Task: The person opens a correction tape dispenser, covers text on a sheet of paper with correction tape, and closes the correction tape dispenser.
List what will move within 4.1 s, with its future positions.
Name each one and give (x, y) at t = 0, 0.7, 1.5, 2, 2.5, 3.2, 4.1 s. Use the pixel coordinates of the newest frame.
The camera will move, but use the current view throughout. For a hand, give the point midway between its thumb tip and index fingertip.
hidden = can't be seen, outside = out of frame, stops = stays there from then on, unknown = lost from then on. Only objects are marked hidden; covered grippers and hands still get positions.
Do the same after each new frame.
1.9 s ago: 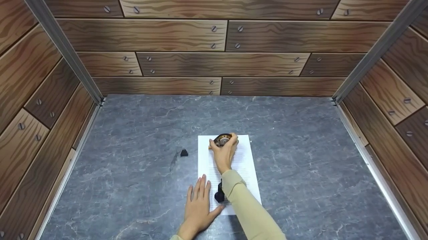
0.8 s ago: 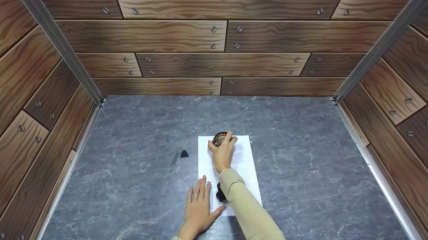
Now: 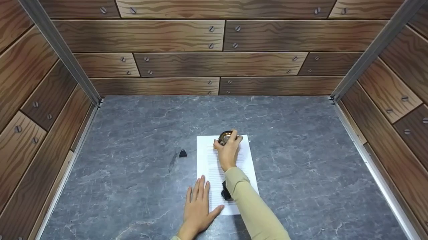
black and orange correction tape dispenser: (226, 138) (236, 137) (246, 139) (249, 140) (238, 138) (223, 145) (220, 146)
right hand: (230, 137) (239, 136) (250, 138) (252, 138) (241, 136) (227, 142) (223, 143)

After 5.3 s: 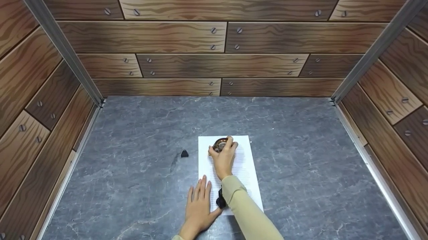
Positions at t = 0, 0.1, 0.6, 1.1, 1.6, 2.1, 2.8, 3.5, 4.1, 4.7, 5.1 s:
black and orange correction tape dispenser: (221, 145) (223, 145) (230, 145) (232, 143) (234, 143) (239, 144) (247, 146) (245, 146) (227, 149) (222, 151) (221, 151)
right hand: (225, 143) (226, 143) (233, 143) (235, 142) (238, 142) (243, 142) (251, 144) (249, 144) (230, 147) (226, 149) (224, 149)

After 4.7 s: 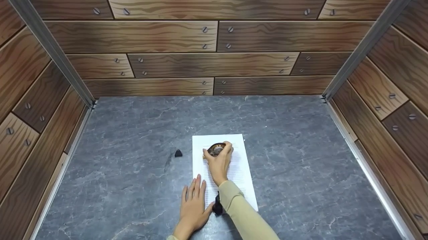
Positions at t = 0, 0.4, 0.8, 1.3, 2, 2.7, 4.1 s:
black and orange correction tape dispenser: (216, 150) (215, 150) (215, 149) (218, 148) (225, 148) (233, 148) (244, 148)
right hand: (220, 148) (218, 148) (219, 147) (222, 146) (228, 146) (237, 146) (247, 147)

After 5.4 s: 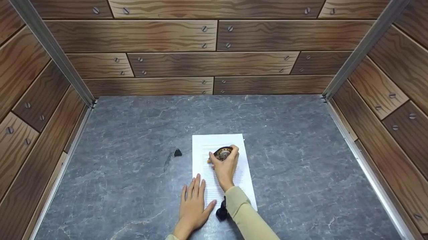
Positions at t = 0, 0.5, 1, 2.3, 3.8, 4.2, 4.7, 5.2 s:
black and orange correction tape dispenser: (223, 154) (221, 154) (219, 152) (228, 152) (244, 152) (247, 152) stops
right hand: (226, 151) (224, 151) (223, 150) (231, 149) (247, 149) (250, 150) stops

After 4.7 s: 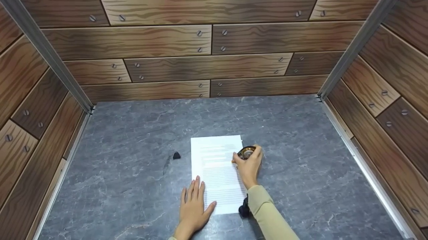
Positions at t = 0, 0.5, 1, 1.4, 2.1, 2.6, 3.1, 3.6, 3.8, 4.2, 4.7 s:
black and orange correction tape dispenser: (246, 153) (247, 152) (231, 157) (223, 160) (221, 161) (220, 160) (221, 159) (225, 159) (227, 158) (231, 158) (238, 158)
right hand: (249, 151) (250, 149) (235, 154) (228, 157) (224, 157) (224, 157) (225, 157) (229, 156) (231, 156) (235, 155) (242, 155)

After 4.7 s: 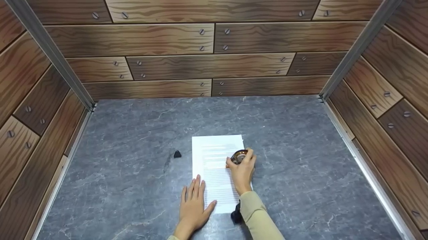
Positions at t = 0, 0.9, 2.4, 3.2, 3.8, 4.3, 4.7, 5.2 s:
black and orange correction tape dispenser: (239, 157) (244, 158) (226, 162) (223, 164) (223, 164) (223, 163) (225, 164) (228, 164)
right hand: (243, 155) (248, 155) (230, 159) (227, 161) (226, 161) (226, 161) (229, 161) (231, 161)

